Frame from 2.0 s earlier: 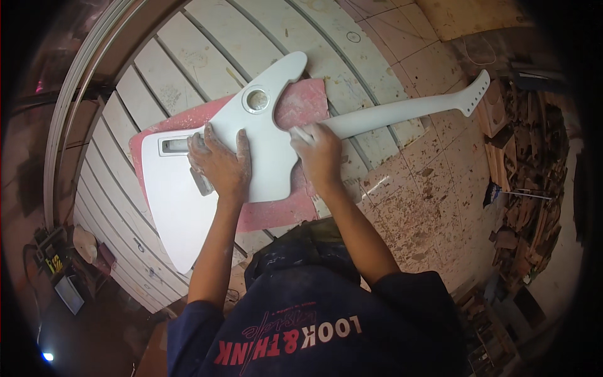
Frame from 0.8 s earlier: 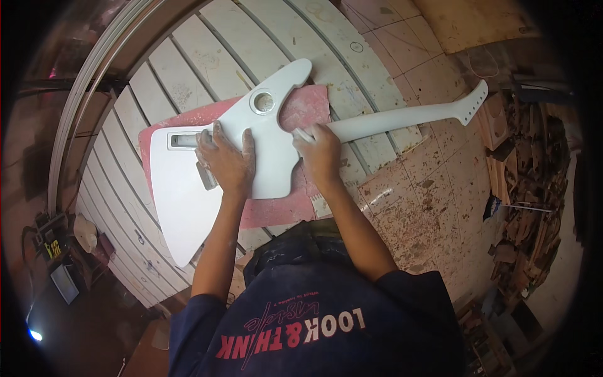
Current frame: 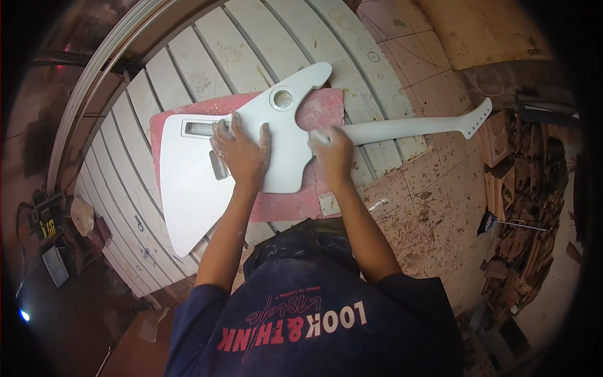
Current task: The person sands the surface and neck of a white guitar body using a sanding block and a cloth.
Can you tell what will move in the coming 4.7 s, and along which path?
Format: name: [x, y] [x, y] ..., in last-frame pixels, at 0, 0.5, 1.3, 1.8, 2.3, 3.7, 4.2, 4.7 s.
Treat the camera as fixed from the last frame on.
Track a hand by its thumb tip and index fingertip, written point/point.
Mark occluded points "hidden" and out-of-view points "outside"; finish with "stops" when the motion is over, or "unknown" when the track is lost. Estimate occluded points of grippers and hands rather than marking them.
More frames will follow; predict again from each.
small white sanding pad: [319, 138] [323, 152] [321, 139] [320, 136] [322, 152] [322, 148] [324, 138] [325, 134]
right hand: [312, 139]/[323, 139] [315, 148]/[324, 148] [315, 140]/[323, 143] [313, 138]/[321, 138] [314, 143]/[325, 149] [322, 146]/[329, 140] [321, 143]/[332, 138] [325, 128]/[334, 127]

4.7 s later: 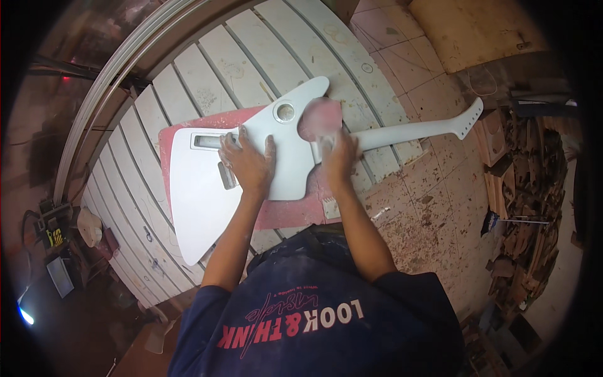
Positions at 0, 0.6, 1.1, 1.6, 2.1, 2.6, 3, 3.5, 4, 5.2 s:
small white sanding pad: [325, 143] [316, 155] [315, 154] [309, 145] [311, 155] [313, 167] [312, 154] [313, 164] [309, 152] [315, 149]
right hand: [324, 138]/[333, 137] [313, 157]/[317, 151] [312, 153]/[313, 149] [308, 149]/[309, 143] [309, 153]/[311, 144] [311, 162]/[313, 152] [308, 155]/[311, 144] [310, 158]/[313, 150] [309, 159]/[308, 147] [314, 150]/[313, 144]

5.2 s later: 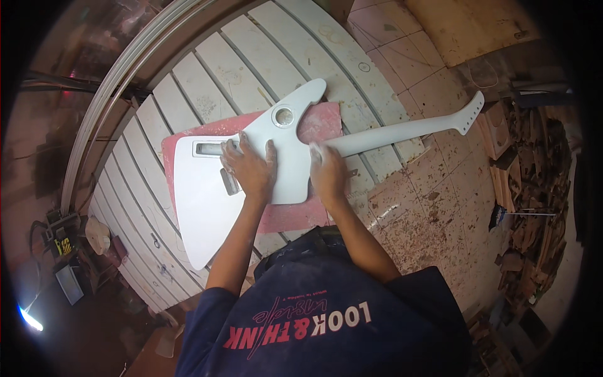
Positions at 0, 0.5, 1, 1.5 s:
small white sanding pad: [316, 152] [328, 173] [365, 160] [368, 157]
left hand: [270, 143]/[239, 135] [274, 145]/[239, 134] [309, 148]/[275, 127] [321, 170]/[298, 150]
right hand: [315, 152]/[314, 146] [328, 171]/[329, 166] [363, 161]/[362, 157] [367, 160]/[368, 145]

